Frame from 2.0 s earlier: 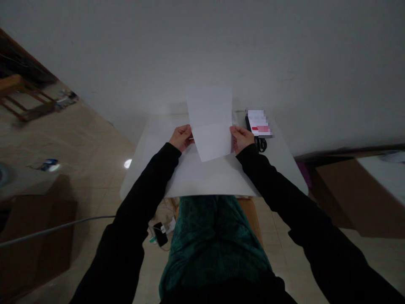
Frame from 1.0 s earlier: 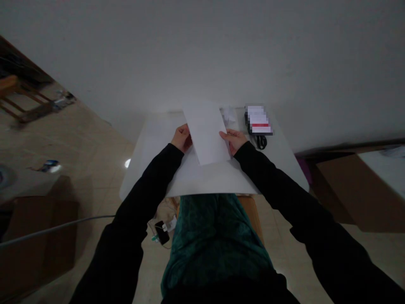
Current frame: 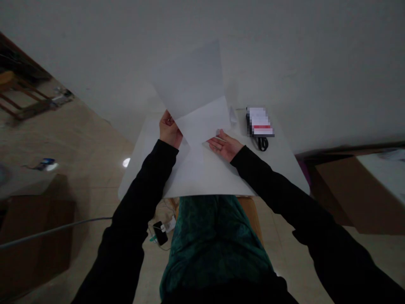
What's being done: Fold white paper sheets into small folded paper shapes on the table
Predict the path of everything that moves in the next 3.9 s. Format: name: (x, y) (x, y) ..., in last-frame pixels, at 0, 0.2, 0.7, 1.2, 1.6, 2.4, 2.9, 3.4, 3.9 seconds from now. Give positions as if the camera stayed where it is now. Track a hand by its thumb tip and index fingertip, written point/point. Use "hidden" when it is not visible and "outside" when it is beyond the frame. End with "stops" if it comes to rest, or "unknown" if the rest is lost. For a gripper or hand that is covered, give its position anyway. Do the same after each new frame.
white paper sheet: (196, 100) (198, 100) (204, 165) (210, 172) (208, 149) (202, 132) (206, 151) (208, 171) (212, 173)
left hand: (185, 112)/(180, 105) (190, 113)/(183, 107) (168, 134)/(167, 135) (208, 147)/(213, 131) (196, 129)/(190, 126) (185, 124)/(181, 125) (180, 132)/(180, 134) (212, 153)/(209, 154) (211, 147)/(211, 150)
right hand: (218, 127)/(218, 135) (219, 127)/(221, 134) (228, 142)/(228, 140) (226, 143)/(226, 135) (240, 115)/(248, 101) (225, 126)/(233, 131) (231, 132)/(231, 132) (219, 139)/(214, 137) (213, 146)/(214, 147)

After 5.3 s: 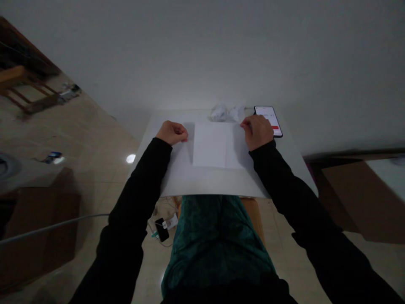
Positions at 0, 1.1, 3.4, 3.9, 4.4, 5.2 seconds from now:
white paper sheet: (216, 145) (213, 156) (195, 117) (198, 132) (220, 166) (219, 170)
left hand: (189, 134)/(187, 135) (202, 135)/(204, 134) (185, 116)/(190, 117) (182, 122)/(190, 121) unknown
right hand: (241, 124)/(239, 128) (223, 133)/(222, 139) (219, 127)/(215, 129) (231, 114)/(233, 121) (233, 140)/(238, 139) (223, 135)/(226, 138)

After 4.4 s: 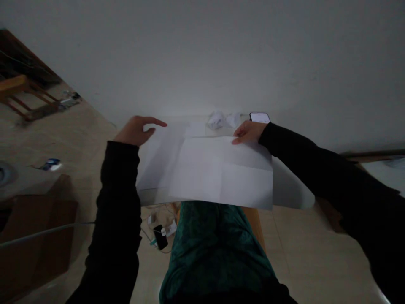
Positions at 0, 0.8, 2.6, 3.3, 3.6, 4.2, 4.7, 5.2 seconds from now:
white paper sheet: (218, 171) (217, 174) (214, 142) (219, 138) (211, 125) (216, 124) (200, 120) (222, 113)
right hand: (230, 145)/(235, 144) (221, 141)/(223, 144) (239, 117)/(245, 123) (243, 124)/(248, 124) (249, 112)/(252, 112) (261, 106)/(259, 112) (233, 126)/(241, 122) (265, 105)/(267, 109)

